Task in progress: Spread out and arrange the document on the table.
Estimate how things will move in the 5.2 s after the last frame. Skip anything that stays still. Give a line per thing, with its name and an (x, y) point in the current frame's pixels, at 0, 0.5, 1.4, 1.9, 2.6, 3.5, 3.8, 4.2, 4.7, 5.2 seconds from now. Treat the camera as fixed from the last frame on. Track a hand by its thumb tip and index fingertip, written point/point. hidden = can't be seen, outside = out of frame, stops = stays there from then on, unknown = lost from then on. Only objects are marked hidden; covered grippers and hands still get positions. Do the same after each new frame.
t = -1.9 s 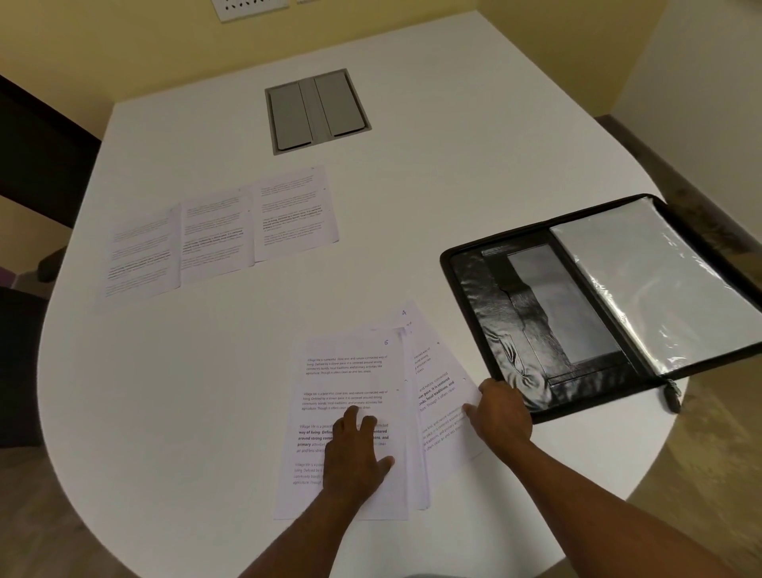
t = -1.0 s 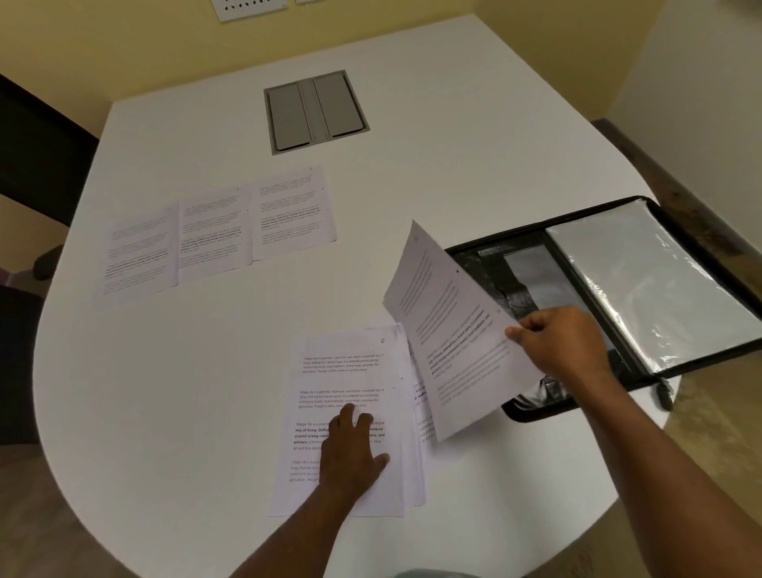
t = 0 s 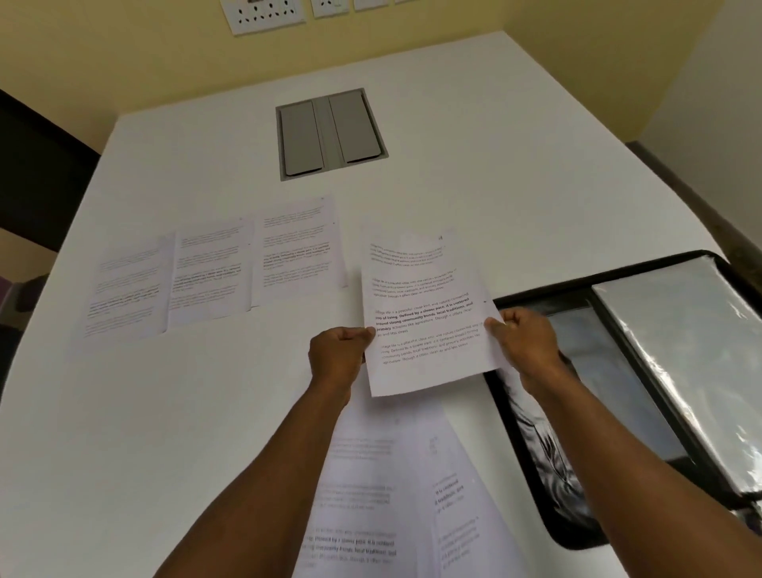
printed paper sheet numbered 4: (426, 310) (391, 232) stops
printed paper sheet numbered 6: (367, 507) (367, 507) (367, 507) (367, 507) (341, 497) (328, 507) (327, 513) (324, 523) (322, 530) (318, 538)
printed paper sheet numbered 10: hidden hidden hidden hidden hidden (398, 537) (401, 535) (394, 522) hidden hidden
left hand: (372, 329)/(370, 335) (350, 241)/(352, 234) (357, 324)/(357, 320) (366, 549)/(348, 517) outside/(381, 577) (360, 574)/outside outside/(365, 527) outside outside/(386, 571) (368, 570)/(359, 515)
right hand: (487, 318)/(489, 324) (438, 240)/(444, 243) (435, 305)/(436, 305) (462, 521)/(458, 527) (405, 569)/outside (414, 572)/(432, 533) (405, 563)/outside (422, 556)/(410, 562) (413, 560)/(404, 570) (424, 559)/(419, 574)

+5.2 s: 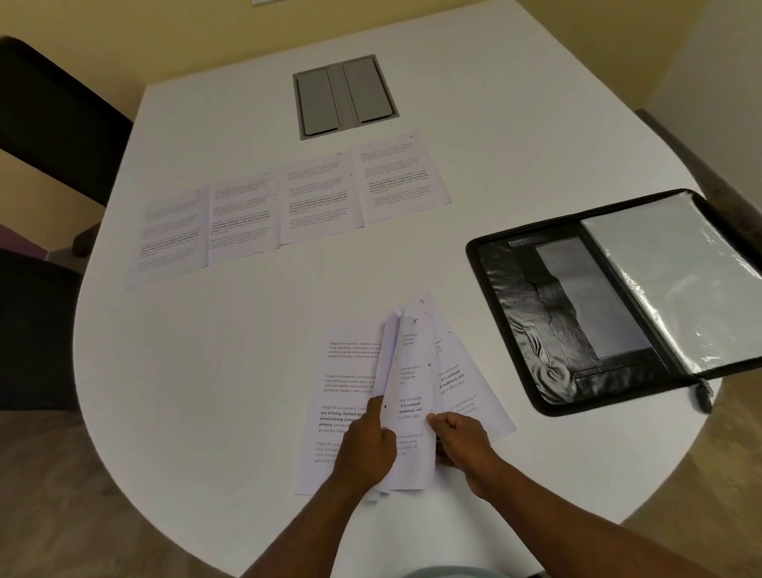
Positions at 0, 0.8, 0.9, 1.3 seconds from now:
printed paper sheet numbered 5: (412, 393) (475, 285) (480, 269) (469, 235)
printed paper sheet numbered 6: (346, 404) (358, 399) (372, 393) (372, 393)
left hand: (387, 424)/(379, 389) (427, 423)/(396, 403) (420, 406)/(397, 387) (405, 280)/(403, 279)
right hand: (431, 418)/(427, 429) (534, 296)/(531, 306) (541, 286)/(537, 293) (529, 245)/(526, 251)

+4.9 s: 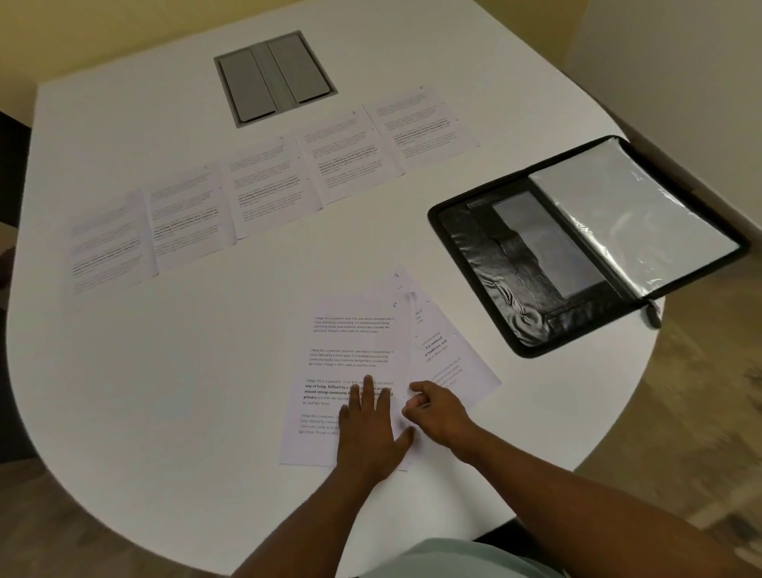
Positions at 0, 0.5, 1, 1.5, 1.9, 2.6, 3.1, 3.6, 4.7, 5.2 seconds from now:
printed paper sheet numbered 6: (349, 375) (349, 375) (347, 378) (348, 381) (344, 382) (399, 326) (449, 180) (479, 122) (479, 116) (482, 107)
left hand: (415, 420)/(381, 380) (411, 422)/(379, 380) (415, 414)/(381, 382) (408, 412)/(380, 382) (400, 438)/(386, 428) (393, 338)/(370, 320) (411, 191)/(415, 190) (451, 112)/(448, 117) (472, 120)/(454, 107) (474, 121)/(452, 106)
right hand: (406, 409)/(412, 386) (419, 407)/(419, 412) (408, 407)/(409, 410) (409, 402)/(406, 408) (408, 400)/(410, 412) (436, 312)/(444, 321) (509, 148)/(508, 153) (517, 92)/(521, 96) (497, 103)/(512, 98) (496, 100)/(515, 84)

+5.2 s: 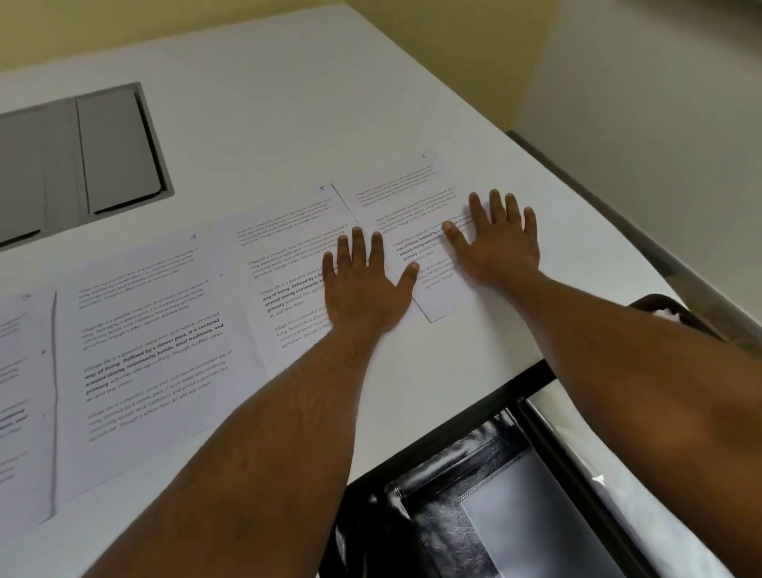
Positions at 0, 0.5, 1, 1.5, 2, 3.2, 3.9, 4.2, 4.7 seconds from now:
printed paper sheet numbered 6: (425, 232) (435, 219) stops
left hand: (412, 265)/(372, 231) (384, 384)/(331, 324) outside unknown
right hand: (449, 225)/(478, 193) (430, 355)/(459, 294) outside unknown

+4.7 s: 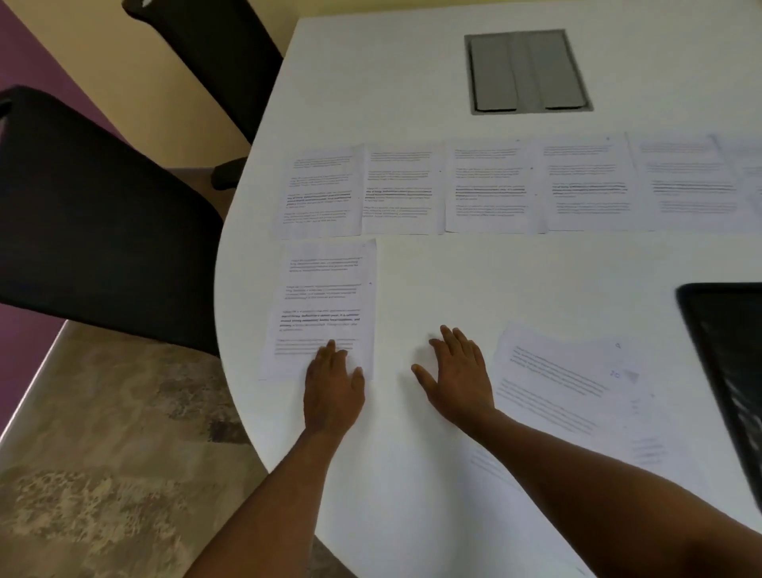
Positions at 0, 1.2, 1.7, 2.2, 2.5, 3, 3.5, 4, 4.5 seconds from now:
printed paper sheet numbered 8: hidden hidden outside outside outside outside (661, 469) outside outside
printed paper sheet numbered 10: (554, 411) (533, 434) (540, 435) (525, 404) (516, 389) (497, 374) (492, 385) (507, 413) (525, 428)
left hand: (358, 372)/(342, 353) (499, 475)/(470, 438) (499, 443)/(490, 457) (478, 426)/(480, 437) (463, 415)/(470, 422) (440, 398)/(443, 392) (436, 412)/(439, 406) (445, 431)/(451, 435) (513, 352)/(491, 340)
right hand: (417, 363)/(433, 335) (586, 482)/(621, 470) (589, 475)/(626, 470) (613, 436)/(610, 446) (603, 418)/(600, 429) (590, 406)/(590, 413) (588, 459)/(641, 456) (716, 406)/(706, 415) outside/(759, 288)

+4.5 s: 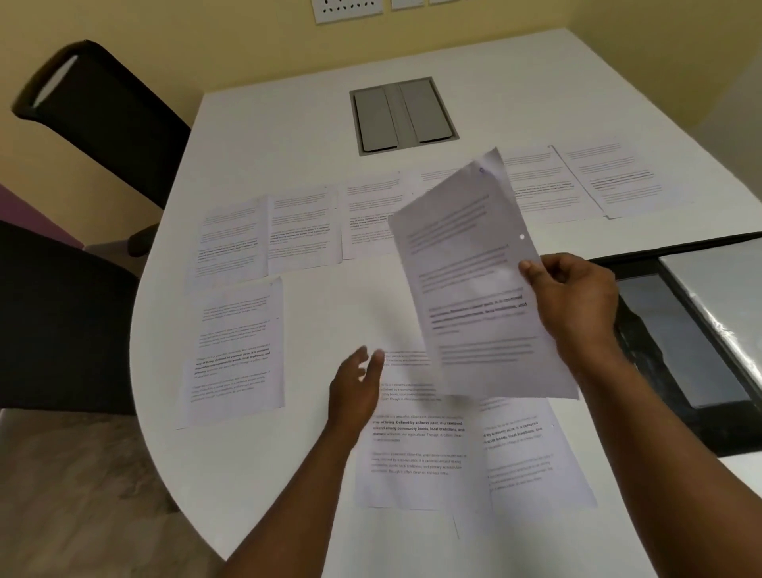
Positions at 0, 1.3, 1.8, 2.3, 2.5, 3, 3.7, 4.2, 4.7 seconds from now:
printed paper sheet numbered 8: (479, 286) (340, 310) (332, 324) (312, 329) (309, 329) (307, 335) stops
printed paper sheet numbered 9: (524, 447) (524, 447) (524, 447) (524, 447) (524, 447) (524, 447) (491, 447) (477, 399) (408, 312)
printed paper sheet numbered 10: (419, 427) (419, 427) (419, 427) (417, 422) (418, 420) (463, 396) (563, 364) (546, 337) (505, 285)
left hand: (379, 354)/(369, 347) (301, 339)/(294, 340) (335, 376)/(320, 364) (313, 384)/(291, 361) (304, 385)/(283, 361) (363, 392)/(348, 377) (463, 435)/(432, 442) (439, 384)/(431, 392) (367, 303)/(361, 307)
right hand: (525, 259)/(524, 265) (378, 302)/(396, 286) (443, 393)/(474, 370) (453, 415)/(488, 405) (451, 414)/(480, 412) (506, 377)/(511, 382) (591, 351)/(594, 356) (574, 329)/(584, 337) (533, 258)/(541, 264)

